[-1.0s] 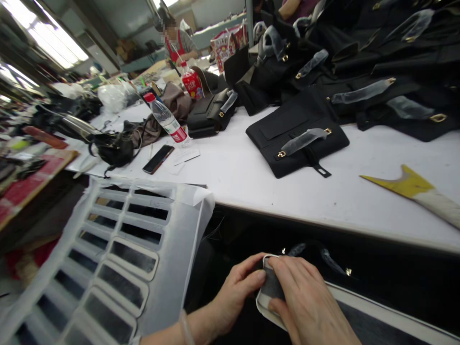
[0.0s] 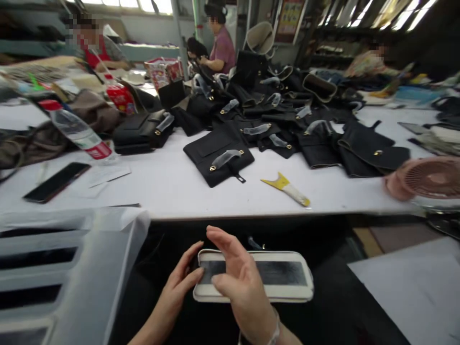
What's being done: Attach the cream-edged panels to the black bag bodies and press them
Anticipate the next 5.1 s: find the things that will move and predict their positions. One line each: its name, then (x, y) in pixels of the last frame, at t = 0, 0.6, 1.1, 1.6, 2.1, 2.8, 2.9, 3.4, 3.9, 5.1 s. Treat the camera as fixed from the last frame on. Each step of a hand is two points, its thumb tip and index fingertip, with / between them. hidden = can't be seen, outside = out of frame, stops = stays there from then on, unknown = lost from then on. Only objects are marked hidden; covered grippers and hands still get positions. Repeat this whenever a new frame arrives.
black bag body with cream-edged panel: (255, 275) (250, 274) (254, 274) (248, 277) (248, 276) (245, 275) (245, 277) (251, 276) (246, 277) (257, 273)
left hand: (200, 266)/(200, 245) (291, 301)/(320, 283) (298, 308)/(314, 290) (300, 303)/(311, 297) (297, 298)/(313, 287) (289, 290)/(302, 285) (289, 294)/(301, 287) (239, 249)/(249, 235) (196, 257)/(203, 250) (265, 258)/(268, 248)
right hand: (220, 282)/(213, 237) (287, 262)/(279, 261) unknown

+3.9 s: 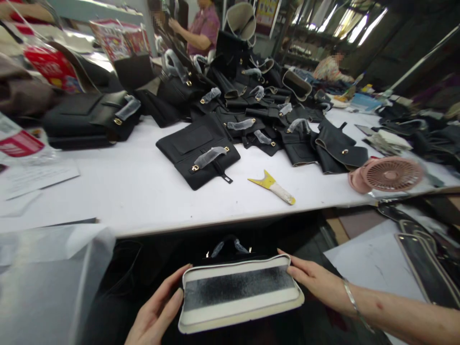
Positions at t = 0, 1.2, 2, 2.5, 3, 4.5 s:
black bag body with cream-edged panel: (241, 289) (252, 284) (254, 286) (250, 284) (241, 288) (241, 278)
left hand: (182, 281)/(189, 266) (259, 266)/(261, 253) (260, 267)/(265, 254) (263, 272)/(281, 261) (278, 283)/(276, 256) (211, 254)/(211, 247)

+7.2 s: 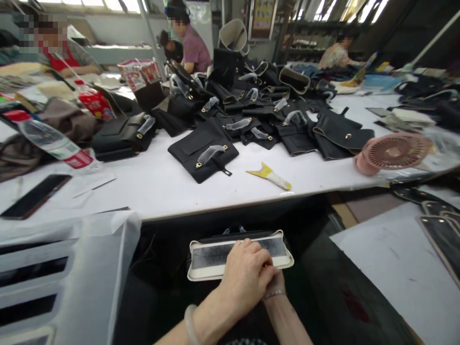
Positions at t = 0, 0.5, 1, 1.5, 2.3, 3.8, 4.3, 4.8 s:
left hand: (275, 268)/(268, 271) (269, 262)/(268, 271) (268, 260)/(267, 268) (268, 263)/(268, 272) (243, 263)/(244, 274) unknown

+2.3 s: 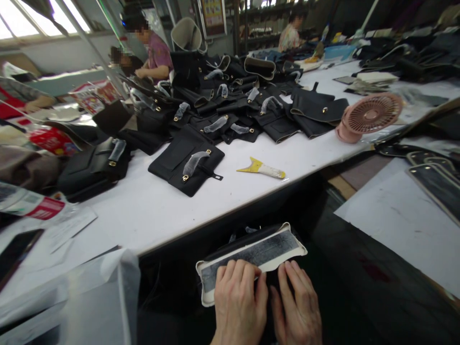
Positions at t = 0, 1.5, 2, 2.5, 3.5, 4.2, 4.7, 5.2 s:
yellow forked scraper with taped handle: (262, 170) (262, 170) (262, 170) (262, 170) (318, 237) (341, 265) (364, 294) (325, 283)
right hand: (277, 291)/(283, 272) (232, 318)/(221, 296) (230, 309)/(217, 297) (265, 300)/(253, 286) (306, 223)/(300, 233) unknown

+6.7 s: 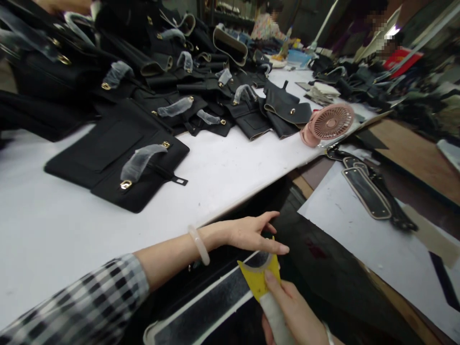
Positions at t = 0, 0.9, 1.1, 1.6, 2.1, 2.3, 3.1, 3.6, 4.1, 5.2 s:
black bag body with cream-edged panel: (210, 307) (228, 313) (230, 306) (244, 290) (245, 299) (244, 304) (238, 299) (242, 294) (247, 294) (232, 298)
yellow forked scraper with taped handle: (269, 295) outside (291, 264) hidden hidden hidden (276, 232) (276, 232) (281, 237) (285, 237)
left hand: (290, 258)/(278, 213) (244, 293)/(232, 253) (263, 253)/(258, 253) (265, 245)/(260, 264) (268, 248)/(262, 267) (267, 247)/(261, 263) (263, 248)/(241, 217) (263, 247)/(260, 234) (266, 245)/(265, 248) (262, 251)/(263, 248)
right hand: (265, 270)/(262, 316) (294, 323)/(274, 329) (280, 248)/(272, 260) unknown

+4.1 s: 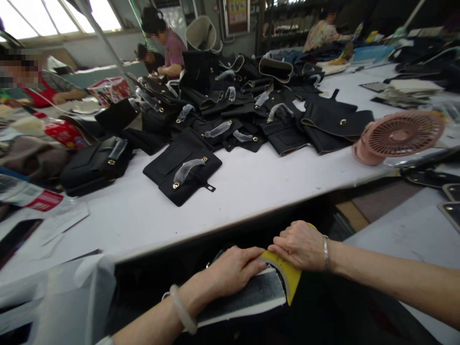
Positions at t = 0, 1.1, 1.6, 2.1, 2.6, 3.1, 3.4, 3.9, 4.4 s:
black bag body with cream-edged panel: (237, 301) (226, 299) (225, 301) (209, 304) (193, 308) (177, 311) (178, 311) (168, 316) (175, 314)
yellow forked scraper with taped handle: (292, 264) (294, 264) (285, 246) (236, 256) (178, 268) (162, 274) (160, 275) (159, 278) (165, 275)
left hand: (266, 262)/(268, 267) (261, 267)/(267, 267) (224, 252)/(232, 242) unknown
right hand: (270, 247)/(285, 251) (295, 247)/(278, 256) (271, 255)/(272, 250) unknown

